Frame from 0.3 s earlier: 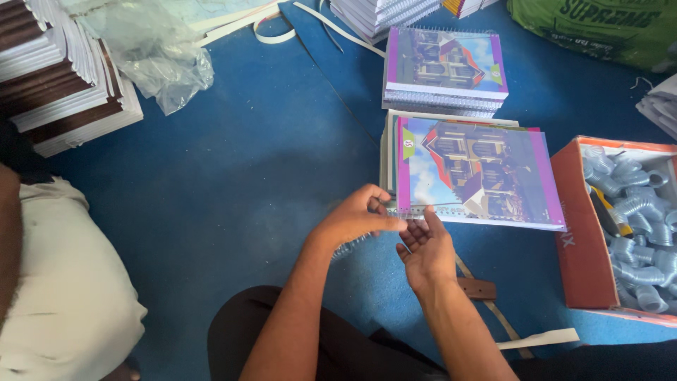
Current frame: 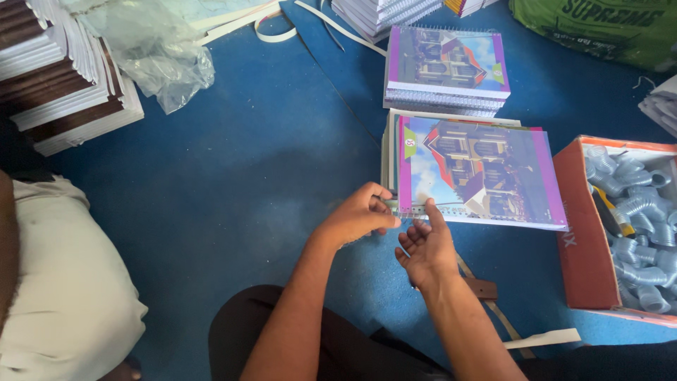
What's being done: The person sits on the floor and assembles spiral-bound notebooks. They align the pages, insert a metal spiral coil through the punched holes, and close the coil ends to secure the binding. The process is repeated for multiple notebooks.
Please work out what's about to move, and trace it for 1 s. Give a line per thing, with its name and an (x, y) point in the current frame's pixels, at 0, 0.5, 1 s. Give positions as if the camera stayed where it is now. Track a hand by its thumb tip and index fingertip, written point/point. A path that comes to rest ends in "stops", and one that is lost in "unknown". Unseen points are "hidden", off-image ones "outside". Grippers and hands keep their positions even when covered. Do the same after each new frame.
clear spiral binding coil: (366, 235) (353, 246) (369, 233)
left hand: (397, 224)/(388, 199) (407, 226)/(394, 209) (407, 225)/(399, 212)

